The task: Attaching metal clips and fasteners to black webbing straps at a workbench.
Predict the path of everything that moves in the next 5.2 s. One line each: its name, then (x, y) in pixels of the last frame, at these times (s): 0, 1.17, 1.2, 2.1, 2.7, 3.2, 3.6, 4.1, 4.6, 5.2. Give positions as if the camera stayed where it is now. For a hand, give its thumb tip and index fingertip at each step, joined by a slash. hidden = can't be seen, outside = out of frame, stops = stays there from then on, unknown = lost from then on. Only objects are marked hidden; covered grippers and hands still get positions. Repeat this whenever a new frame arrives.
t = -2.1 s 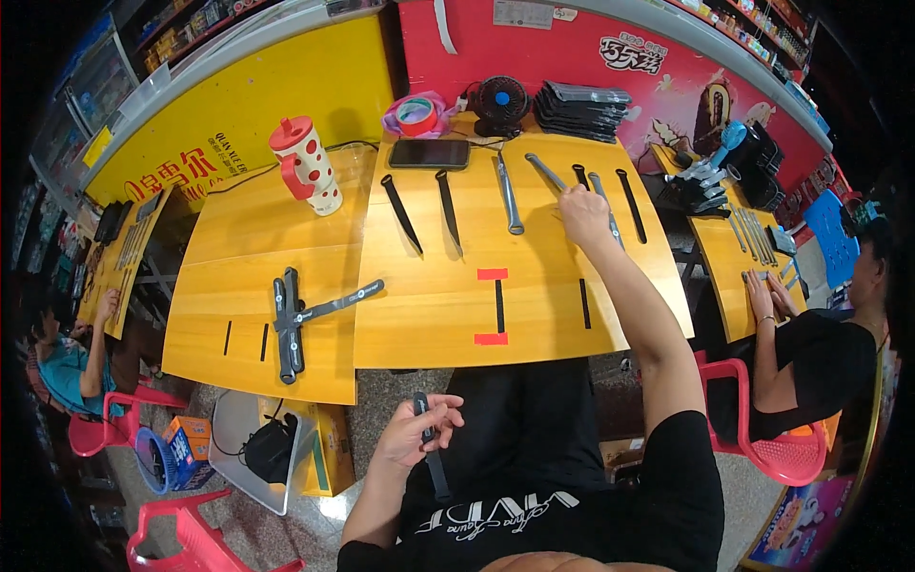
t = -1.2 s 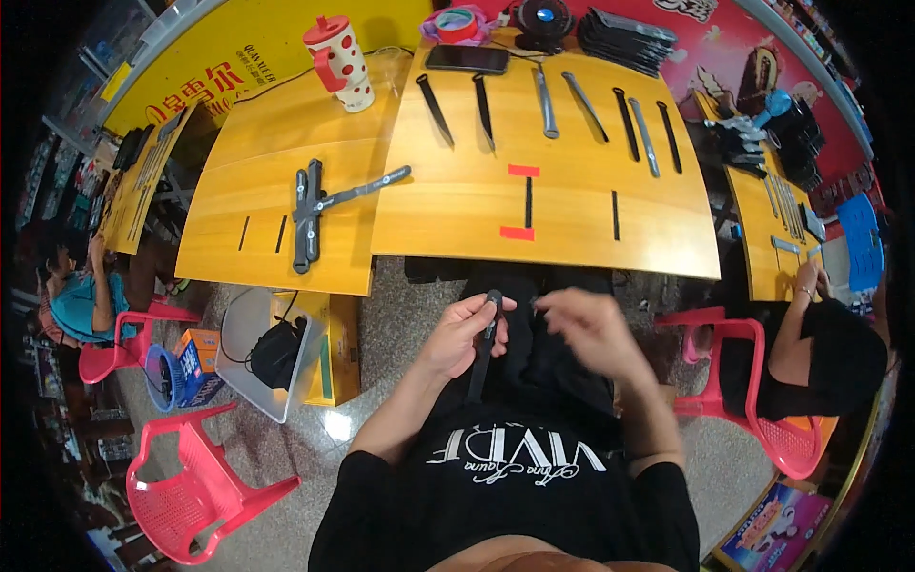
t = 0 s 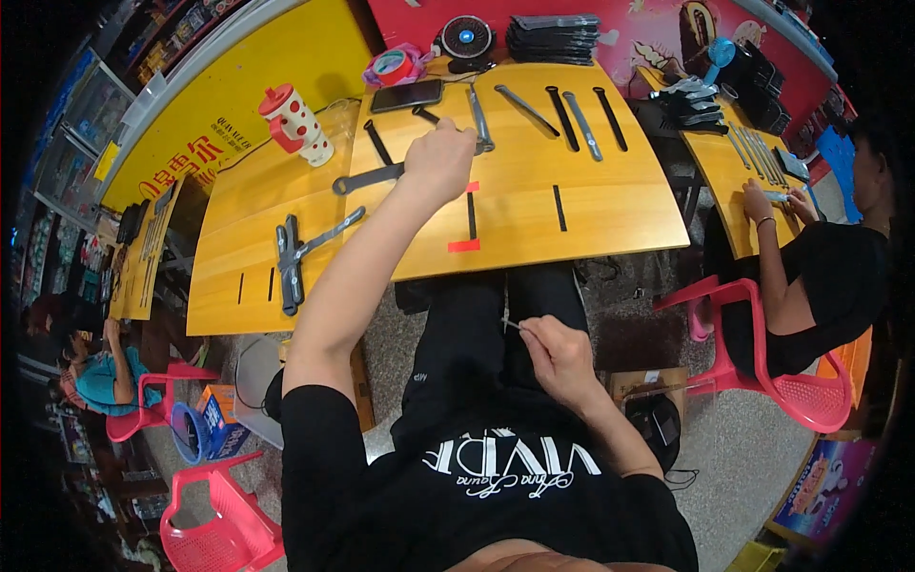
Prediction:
grey-faced webbing strap with white logo: (380, 174) (441, 269) (444, 287) (471, 361) (481, 330) (482, 334) (491, 334) (489, 329) (494, 337) (486, 342)
left hand: (455, 158)/(459, 145) (474, 288)/(472, 291) (475, 293)/(479, 299) (475, 325)/(492, 329) (483, 327)/(493, 337) (487, 335)/(495, 347) (496, 343)/(500, 353) (492, 337)/(496, 347) (497, 346)/(496, 358) (488, 355)/(486, 367)
right hand: (528, 334)/(527, 329) (537, 333)/(534, 329) (538, 332)/(535, 327) (516, 351)/(509, 334) (522, 357)/(513, 328) (523, 349)/(515, 325) (520, 351)/(514, 327) (511, 339)/(508, 321) (518, 347)/(515, 328) (509, 350)/(505, 333)

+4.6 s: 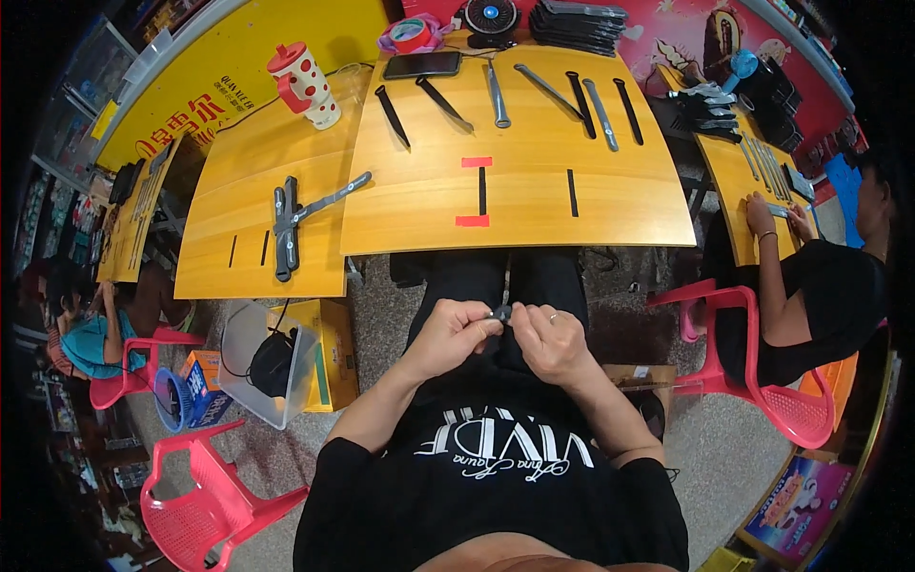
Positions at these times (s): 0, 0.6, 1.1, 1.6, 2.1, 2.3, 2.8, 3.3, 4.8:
grey-faced webbing strap with white logo: (497, 315) (489, 319) (502, 338) (478, 311) (483, 311) (484, 312) (494, 319) (459, 388) (388, 298)
left hand: (499, 324)/(497, 336) (490, 333)/(487, 345) (498, 351)/(490, 360) (479, 316)/(494, 322) (480, 316)/(496, 311) (482, 317)/(496, 312) (491, 326)/(500, 320) (498, 330)/(509, 310) (386, 287)/(381, 289)
right hand: (521, 327)/(521, 307) (512, 329)/(510, 312) (530, 334)/(528, 323) (531, 321)/(528, 316) (520, 323)/(520, 319) (519, 324)/(519, 321) (503, 322)/(518, 323) (503, 322)/(511, 331) (499, 372)/(522, 373)

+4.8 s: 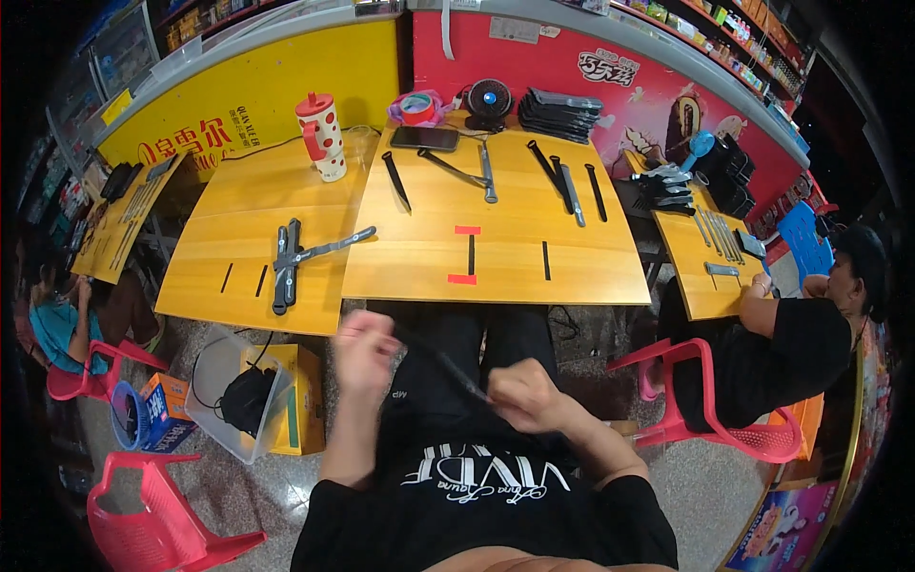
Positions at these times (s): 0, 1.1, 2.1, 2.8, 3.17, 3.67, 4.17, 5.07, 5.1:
grey-faced webbing strap with white logo: (383, 337) (372, 402) (445, 372) (454, 380) (451, 382) (449, 382) (444, 386) (475, 355) (475, 355)
black webbing strap with end loop: (446, 366) (385, 214) (391, 218) stops
left hand: (382, 328)/(378, 329) (332, 343)/(339, 338) (462, 314)/(475, 317) (469, 324)/(481, 332) (465, 325)/(477, 334) (466, 330)/(474, 337) (470, 341)/(473, 348) (478, 370)/(474, 376) (478, 365)/(475, 370)
right hand: (485, 403)/(505, 402) (409, 240)/(418, 244) (499, 342)/(498, 333) (501, 350)/(500, 337) (497, 358)/(496, 341) (495, 361)/(496, 338) (497, 360)/(497, 339) stops

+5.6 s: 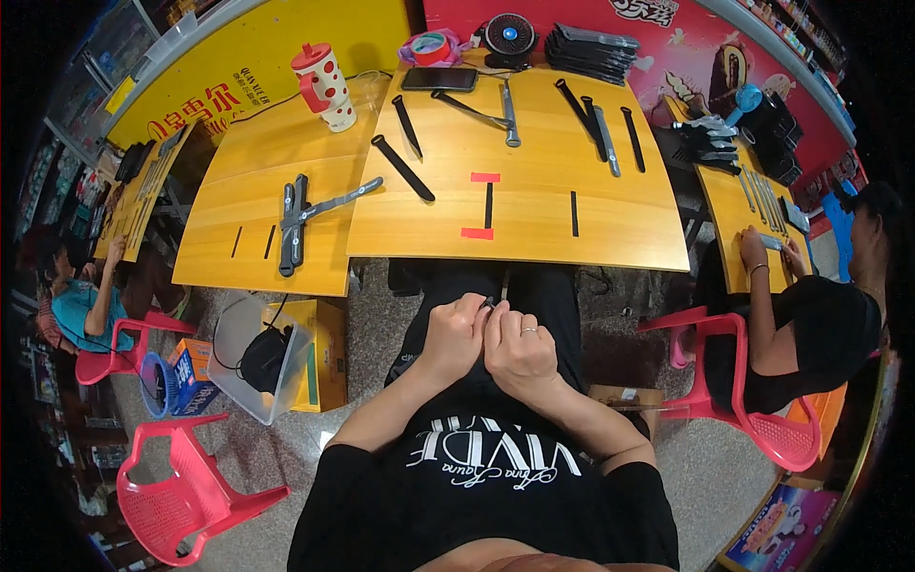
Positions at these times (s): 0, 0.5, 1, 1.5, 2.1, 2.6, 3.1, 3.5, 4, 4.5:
grey-faced webbing strap with white logo: (488, 303) (497, 321) (541, 378) (583, 374) (574, 443) (566, 450) (567, 437) (558, 395) (531, 392) (722, 310)
black webbing strap with end loop: hidden hidden hidden hidden hidden hidden hidden (547, 361) (526, 369) (278, 274)
left hand: (488, 308)/(485, 305) (493, 331)/(500, 324) (500, 329)/(507, 315) (519, 337)/(501, 339) (530, 374)/(530, 365) (537, 377)/(541, 370) (548, 366)/(542, 361) (517, 357)/(509, 357) (519, 330)/(530, 325) (236, 269)/(249, 262)
right hand: (505, 326)/(508, 307) (501, 324)/(513, 323) (505, 313)/(516, 318) (519, 325)/(531, 328) (534, 375)/(547, 371) (543, 364)/(547, 376) (553, 353)/(551, 370) (620, 356)/(612, 369) (570, 353)/(572, 360) (740, 374)/(728, 377)

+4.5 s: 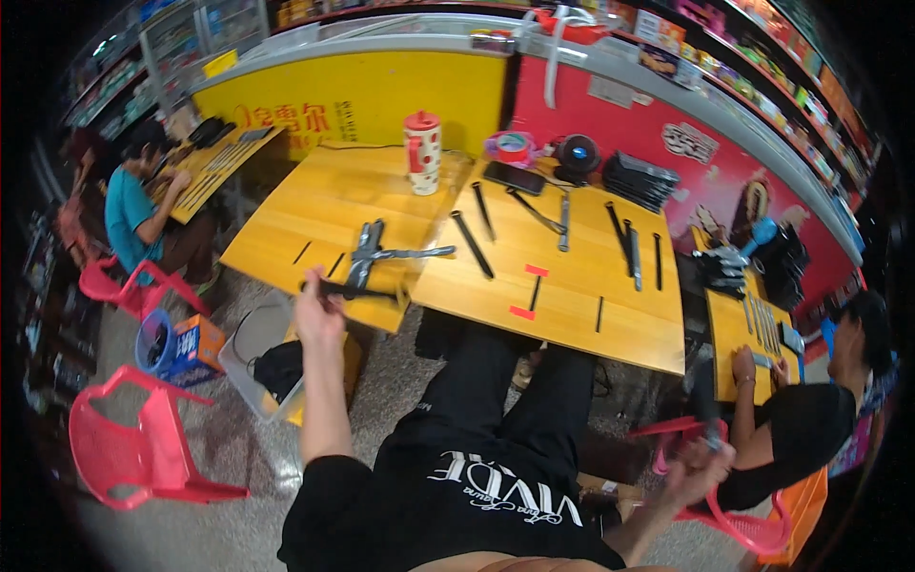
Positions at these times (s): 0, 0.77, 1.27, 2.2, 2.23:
grey-faced webbing strap with white logo: (705, 400) (585, 365) (569, 363) (609, 317) (609, 317)
black webbing strap with end loop: (355, 292) (401, 232) (417, 214) stops
left hand: (319, 272)/(332, 272) (380, 216)/(363, 198) (487, 262)/(488, 247) (498, 282)/(495, 273) (499, 281)/(496, 272)
right hand: (715, 452)/(705, 454) (636, 374)/(632, 386) (618, 370)/(619, 379) (633, 351)/(634, 361) (634, 350)/(635, 360)

